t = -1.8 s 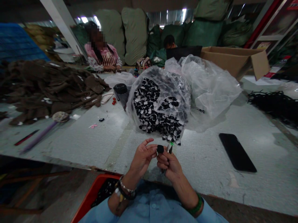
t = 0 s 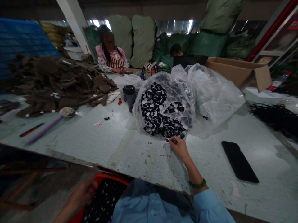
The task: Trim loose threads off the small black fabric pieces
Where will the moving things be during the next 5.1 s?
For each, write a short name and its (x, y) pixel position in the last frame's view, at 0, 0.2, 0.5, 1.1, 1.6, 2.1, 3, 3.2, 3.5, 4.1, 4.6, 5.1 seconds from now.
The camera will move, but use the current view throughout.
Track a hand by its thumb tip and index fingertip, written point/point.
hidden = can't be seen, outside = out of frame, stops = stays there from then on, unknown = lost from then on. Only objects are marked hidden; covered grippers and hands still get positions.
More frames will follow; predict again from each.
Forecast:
metal thread snips: (176, 142) (175, 142) (177, 145) (180, 147) (173, 150) (179, 147) (175, 154) (176, 154) (175, 153) (179, 153) (177, 152) (183, 150)
small black fabric piece: (169, 140) (168, 142) (165, 143) (163, 144) (164, 145) (164, 146) (166, 149) (167, 148) (168, 149) (170, 149) (170, 147) (169, 146)
right hand: (171, 141)/(170, 141) (169, 142)/(169, 141) (168, 142)/(169, 143) (170, 146)/(169, 147) (168, 149)/(166, 147) (172, 146)/(171, 143) (171, 155)/(170, 148) (172, 153)/(170, 147) (172, 153)/(171, 147) (176, 151)/(172, 150) (170, 150)/(172, 158) (177, 148)/(176, 153)

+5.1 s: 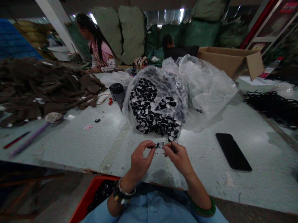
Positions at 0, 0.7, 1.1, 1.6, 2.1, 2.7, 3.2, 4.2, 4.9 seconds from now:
metal thread snips: (173, 148) (167, 151) (160, 152) (162, 151) (164, 151) (163, 154) (160, 150) (158, 148) (156, 148)
small black fabric piece: (159, 146) (154, 147) (155, 149) (155, 150) (154, 151) (155, 147) (151, 147) (152, 145) (150, 145)
left hand: (154, 149)/(153, 144) (152, 149)/(147, 141) (154, 152)/(154, 146) (153, 152)/(146, 141) (151, 153)/(147, 141) (152, 152)/(149, 147) (150, 149)/(147, 144) (151, 148)/(150, 144) (148, 145)/(145, 139)
right hand: (166, 147)/(166, 152) (160, 148)/(158, 147) (157, 151)/(156, 150) (160, 150)/(158, 152) (159, 149)/(159, 156) (158, 146)/(157, 153) (156, 149)/(155, 154) (156, 148)/(154, 151) (155, 147)/(152, 148)

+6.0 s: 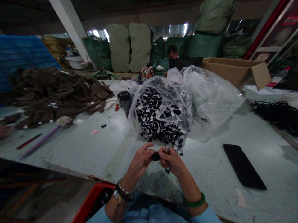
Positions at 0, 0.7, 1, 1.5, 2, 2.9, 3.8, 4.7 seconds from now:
metal thread snips: (168, 159) (168, 157) (167, 164) (167, 163) (166, 167) (171, 153) (164, 161) (164, 163)
small black fabric piece: hidden hidden hidden hidden hidden (166, 154) (156, 155) (151, 163)
left hand: (154, 151)/(153, 145) (158, 157)/(153, 151) (156, 154)/(152, 151) (156, 156)/(151, 149) (154, 156)/(152, 149) (84, 212)/(80, 204) (155, 158)/(151, 151) (150, 163)/(147, 145)
right hand: (160, 153)/(161, 155) (162, 158)/(161, 163) (160, 156)/(161, 158) (161, 156)/(162, 158) (161, 158)/(162, 161) (168, 156)/(167, 150) (160, 158)/(159, 159) (156, 163)/(155, 166)

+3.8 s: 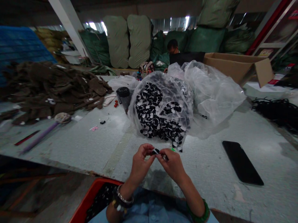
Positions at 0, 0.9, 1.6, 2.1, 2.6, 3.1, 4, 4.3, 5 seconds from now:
metal thread snips: (164, 157) (164, 160) (164, 167) (161, 160) (160, 159) (158, 157) (170, 161) (174, 152) (167, 155)
small black fabric piece: (156, 151) (152, 159) (152, 161) (154, 154) (154, 154) (154, 154) (157, 158) (157, 154) (160, 154)
left hand: (155, 154)/(152, 147) (150, 160)/(147, 142) (151, 162)/(153, 158) (150, 156)/(149, 150) (152, 157)/(152, 150) (152, 156)/(152, 151) (156, 152)/(154, 145) (155, 149)/(151, 142) (158, 154)/(154, 149)
right hand: (160, 155)/(160, 155) (157, 159)/(155, 162) (155, 157)/(157, 161) (156, 158)/(156, 157) (159, 157)/(157, 159) (159, 156)/(156, 158) (161, 153)/(161, 156) (163, 149)/(164, 154) (163, 154)/(161, 157)

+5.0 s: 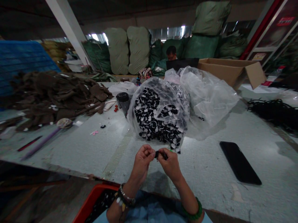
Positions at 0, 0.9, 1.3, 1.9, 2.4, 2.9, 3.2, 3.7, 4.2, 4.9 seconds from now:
metal thread snips: (164, 155) (166, 164) (166, 166) (169, 166) (168, 166) (166, 164) (165, 167) (165, 167) (164, 168) (164, 176)
small black fabric piece: (157, 155) (156, 159) (158, 163) (159, 166) (155, 164) (156, 159) (156, 162) (155, 163) (154, 164) (152, 170)
left hand: (155, 154)/(151, 149) (153, 155)/(152, 149) (155, 160)/(154, 152) (156, 165)/(154, 159) (152, 161)/(150, 152) (151, 159)/(148, 156) (152, 161)/(149, 155) (152, 165)/(150, 155) (150, 165)/(150, 154) (149, 166)/(149, 159)
right hand: (159, 155)/(158, 157) (160, 153)/(161, 159) (163, 158)/(162, 164) (160, 158)/(161, 164) (159, 159)/(159, 165) (158, 158)/(158, 158) (158, 160)/(158, 162) (158, 160)/(160, 162) (158, 161)/(159, 164) (158, 167)/(159, 170)

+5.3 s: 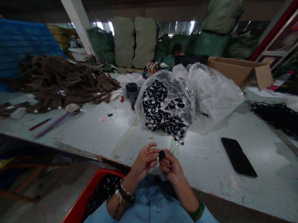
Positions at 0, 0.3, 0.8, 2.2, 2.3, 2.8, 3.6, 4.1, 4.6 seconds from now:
metal thread snips: (168, 163) (165, 166) (160, 174) (198, 153) stops
small black fabric piece: (162, 155) (155, 164) (152, 165) hidden hidden hidden hidden hidden hidden
left hand: (158, 155)/(156, 146) (153, 159)/(151, 153) (147, 165)/(146, 157) unknown
right hand: (165, 154)/(165, 154) (159, 160)/(160, 161) (156, 163)/(158, 165) (231, 156)/(247, 151) (234, 157)/(252, 153) (231, 155)/(245, 153) (230, 151)/(244, 151) (181, 175)/(178, 168) (172, 178)/(168, 178)

